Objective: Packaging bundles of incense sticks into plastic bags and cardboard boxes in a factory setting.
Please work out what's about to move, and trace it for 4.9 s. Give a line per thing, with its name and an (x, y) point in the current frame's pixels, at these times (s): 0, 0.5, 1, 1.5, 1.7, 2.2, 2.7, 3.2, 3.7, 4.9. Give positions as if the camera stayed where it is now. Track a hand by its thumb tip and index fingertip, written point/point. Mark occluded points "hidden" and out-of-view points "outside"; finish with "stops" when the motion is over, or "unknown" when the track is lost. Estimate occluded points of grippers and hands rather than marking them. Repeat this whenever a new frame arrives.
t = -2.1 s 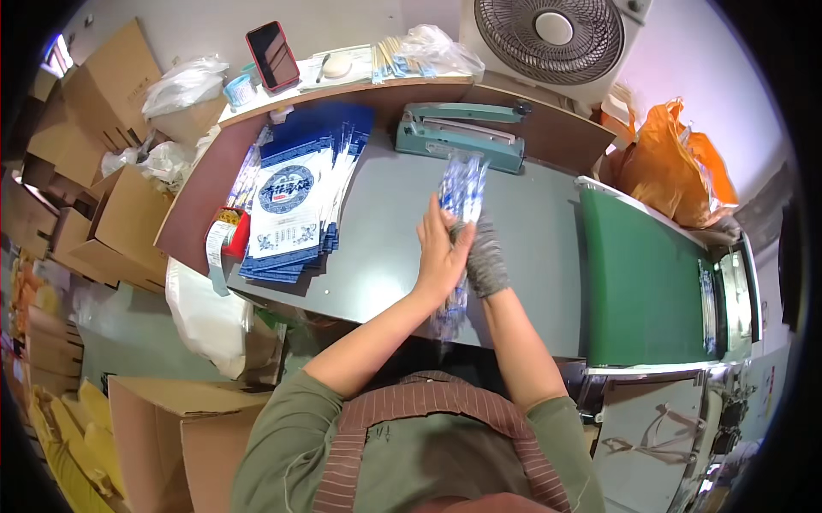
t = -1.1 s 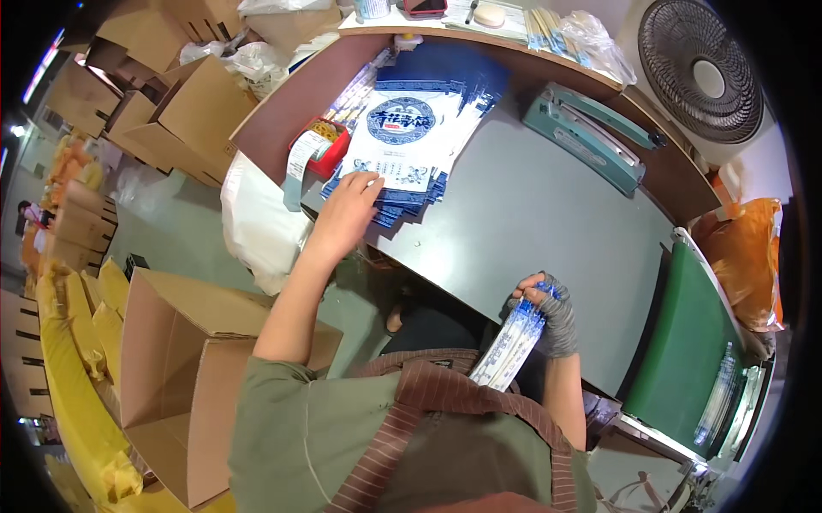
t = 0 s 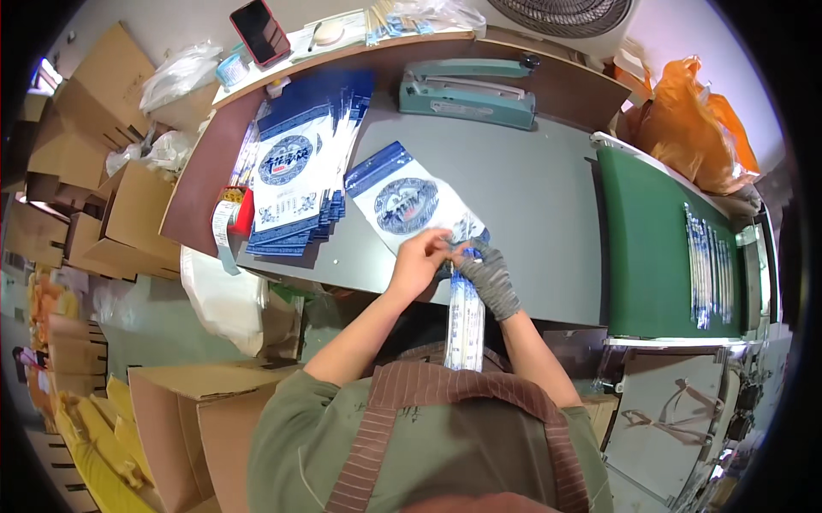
bundle of wrapped sticks: (466, 312) (457, 340) (482, 181) hidden hidden hidden hidden hidden hidden hidden
blue and white printed bag: (411, 212) (428, 236) (500, 162) (523, 247) (513, 217) (431, 111) (401, 195) (391, 202) stops
bundle of wrapped sticks: (708, 267) (708, 267) (708, 267) (708, 267) (708, 267) (684, 266) (637, 226) (539, 194) (483, 196) (539, 258)
blue and white printed bag: (286, 173) (286, 173) (286, 173) (286, 173) (286, 173) (286, 173) (286, 173) (286, 173) (287, 179) (464, 165)
left hand: (444, 253)/(448, 236) (449, 319)/(463, 310) (372, 71)/(382, 65) (467, 320)/(476, 274) (463, 266)/(481, 249) (376, 101)/(378, 85) (362, 232)/(365, 219) (284, 241)/(290, 219) (282, 248)/(293, 228) (502, 244)/(488, 232)
right hand: (455, 257)/(454, 255) (469, 314)/(490, 303) (531, 98)/(505, 84) (548, 312)/(570, 273) (513, 277)/(531, 239) (682, 249)/(701, 249) (640, 243)/(653, 203) (544, 211)/(575, 192) (517, 231)/(530, 183) (528, 260)/(536, 239)

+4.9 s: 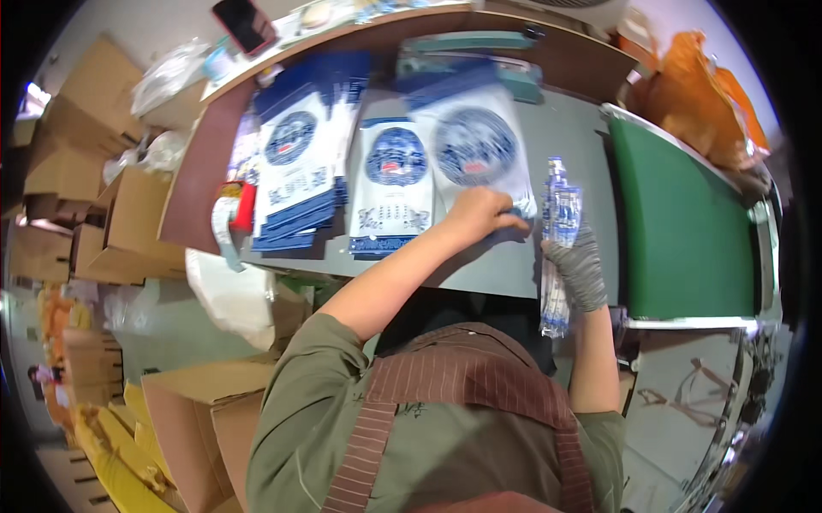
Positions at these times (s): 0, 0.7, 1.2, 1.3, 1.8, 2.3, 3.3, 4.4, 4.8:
bundle of wrapped sticks: (560, 244) (612, 278) (650, 247) (657, 244) (562, 306) (549, 316) (524, 321) hidden hidden
blue and white printed bag: (473, 145) (497, 188) (502, 180) (502, 180) (497, 175) (491, 175) (517, 197) (574, 193) (500, 161)
left hand: (516, 226)/(500, 213) (514, 246)/(524, 237) (576, 283)/(593, 203) (590, 273)/(597, 205) (516, 259)/(511, 239) (495, 258)/(497, 244) (491, 254)/(496, 253) (528, 148)/(528, 152) (564, 99)/(526, 28)
right hand: (543, 242)/(550, 219) (564, 272)/(585, 228) (575, 227)/(613, 200) (590, 233)/(654, 189) (550, 262)/(550, 258) (554, 262)/(554, 254) (489, 257)/(487, 251) (639, 215)/(635, 178) (569, 68)/(555, 67)

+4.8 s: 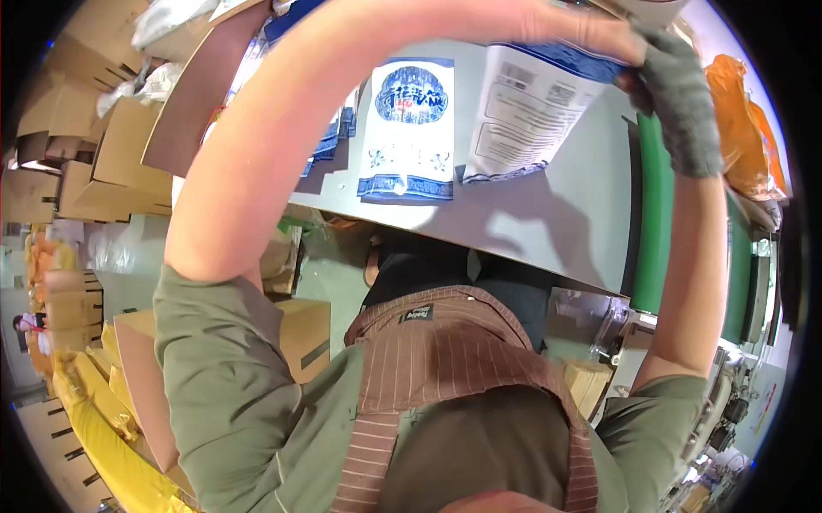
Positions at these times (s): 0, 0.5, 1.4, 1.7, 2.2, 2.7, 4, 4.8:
blue and white printed bag: (410, 128) (410, 128) (427, 226) (314, 273) (218, 419) hidden hidden hidden
blue and white printed bag: (533, 109) (443, 29) (422, 203) (293, 255) (211, 411) (265, 405) hidden hidden
bundle of wrapped sticks: (751, 282) (751, 282) (751, 282) (751, 282) hidden hidden (599, 151) (540, 151)
large open cardboard box: (161, 378) (161, 378) (161, 378) (161, 378) (185, 424) (184, 407) (178, 383) (178, 383)
left hand: (650, 48)/outside (410, 70)/(431, 51) (441, 338)/(446, 326) (239, 324)/(261, 259) (203, 421)/(212, 414) (233, 428)/(243, 431) (529, 168)/(503, 120) (530, 213)/(543, 161)
right hand: (624, 34)/(606, 29) (494, 90)/(487, 59) (451, 189)/(411, 194) (290, 238)/(286, 208) (223, 382)/(214, 366) (221, 386)/(208, 371) (581, 205)/(582, 192) (500, 160)/(545, 103)

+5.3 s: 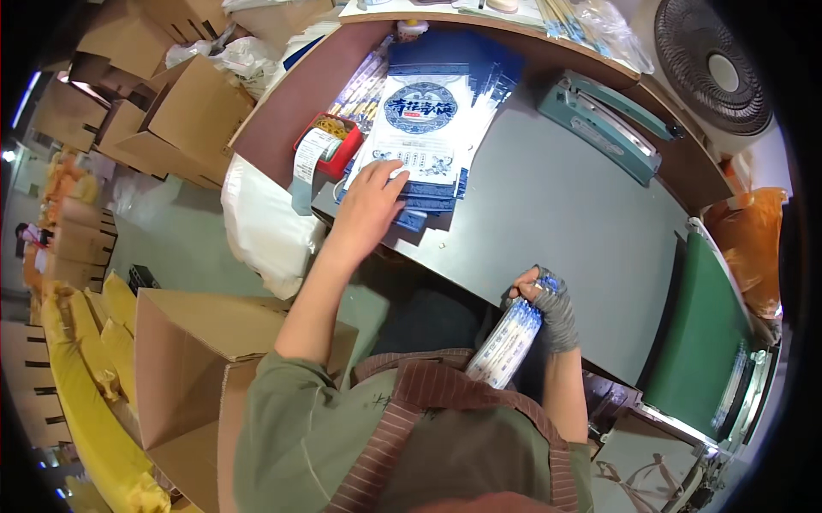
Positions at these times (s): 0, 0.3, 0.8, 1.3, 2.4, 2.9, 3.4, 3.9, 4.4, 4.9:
bundle of wrapped sticks: (511, 336) (512, 315) (551, 346) (569, 348) (534, 321) hidden hidden hidden hidden hidden
blue and white printed bag: (417, 124) (413, 121) (485, 164) (529, 224) (566, 242) (660, 249) (663, 183) (561, 198) stops
bundle of wrapped sticks: hidden (730, 376) (730, 376) (730, 376) (730, 376) (730, 376) (730, 376) (712, 353) (619, 277) (616, 259)
blue and white printed bag: hidden hidden (396, 119) (396, 119) (396, 119) (396, 119) (396, 119) (405, 120) (413, 122) (406, 127)
left hand: (398, 196)/(407, 175) (398, 180)/(391, 173) (527, 227)/(523, 220) (530, 276)/(543, 268) (499, 291)/(513, 272) (633, 159)/(663, 160) (661, 84)/(658, 73) (506, 251)/(528, 228) (391, 163)/(395, 146) (400, 186)/(394, 174)
right hand: (523, 286)/(520, 285) (523, 263)/(519, 264) (562, 293)/(557, 290) (552, 288)/(544, 288) (538, 328)/(563, 285) (714, 260)/(704, 245) (689, 256)/(728, 229) (703, 352)/(721, 352) (611, 300)/(638, 269) (614, 272)/(637, 235)

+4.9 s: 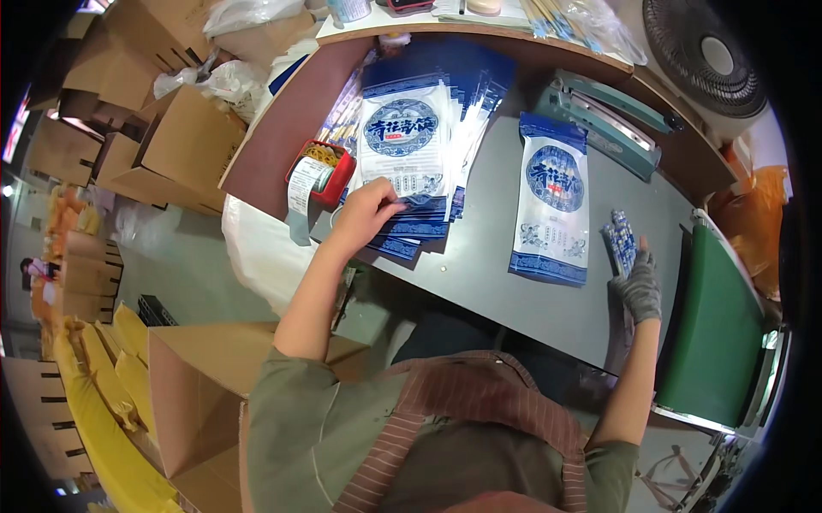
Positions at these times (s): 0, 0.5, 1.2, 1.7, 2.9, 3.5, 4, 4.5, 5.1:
bundle of wrapped sticks: (624, 263) (658, 295) (625, 354) (577, 393) hidden hidden hidden hidden hidden
blue and white printed bag: (402, 144) (510, 171) (564, 207) (609, 238) (673, 270) (688, 260) (625, 255) (631, 241) (653, 140)
left hand: (399, 210)/(393, 198) (566, 243)/(574, 240) (597, 285)/(617, 257) (593, 342)/(605, 340) (676, 239)/(671, 229) (689, 228)/(694, 227) (688, 206)/(703, 217) (669, 181)/(687, 174) (645, 117)/(643, 108)
right hand: (623, 276)/(644, 237) (638, 302)/(665, 275) (606, 334)/(614, 311) (580, 332)/(579, 327) (730, 265)/(728, 264) (737, 284)/(736, 281) (724, 281)/(725, 267) (706, 270)/(708, 254) (729, 175)/(749, 140)

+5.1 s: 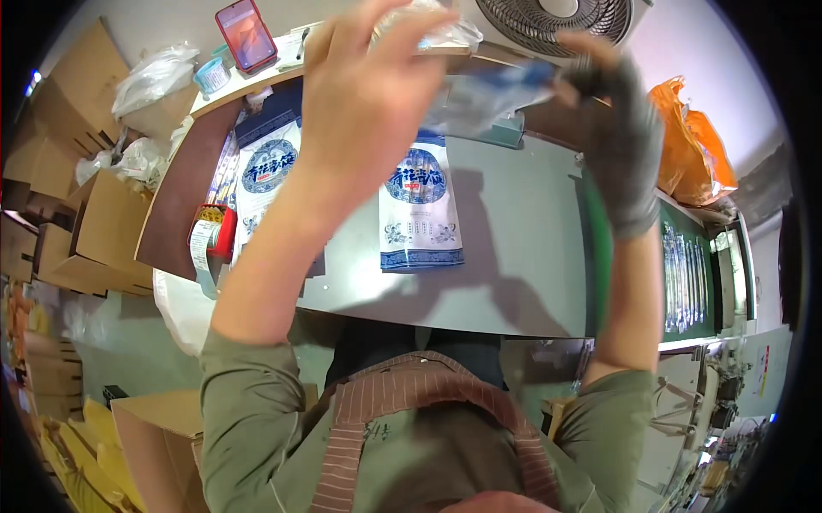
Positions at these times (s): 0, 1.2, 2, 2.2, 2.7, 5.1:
blue and white printed bag: (419, 199) (311, 390) (269, 491) hidden hidden hidden
blue and white printed bag: (475, 100) (306, 346) (267, 485) (281, 480) (281, 480) hidden
bundle of wrapped sticks: (686, 280) (686, 280) (686, 280) (686, 280) (686, 280) (583, 263)
large open cardboard box: (167, 449) (167, 449) (185, 478) (186, 477) (165, 465) (208, 474)
left hand: (431, 81)/(423, 75) (309, 415)/(293, 379) (253, 488)/(262, 483) (257, 498)/(267, 504) outside (578, 254)/(562, 215)
right hand: (553, 91)/(558, 44) (332, 405)/(319, 353) (236, 444)/(206, 430) (225, 449)/(202, 420) (244, 470)/(227, 452) (552, 299)/(579, 279)

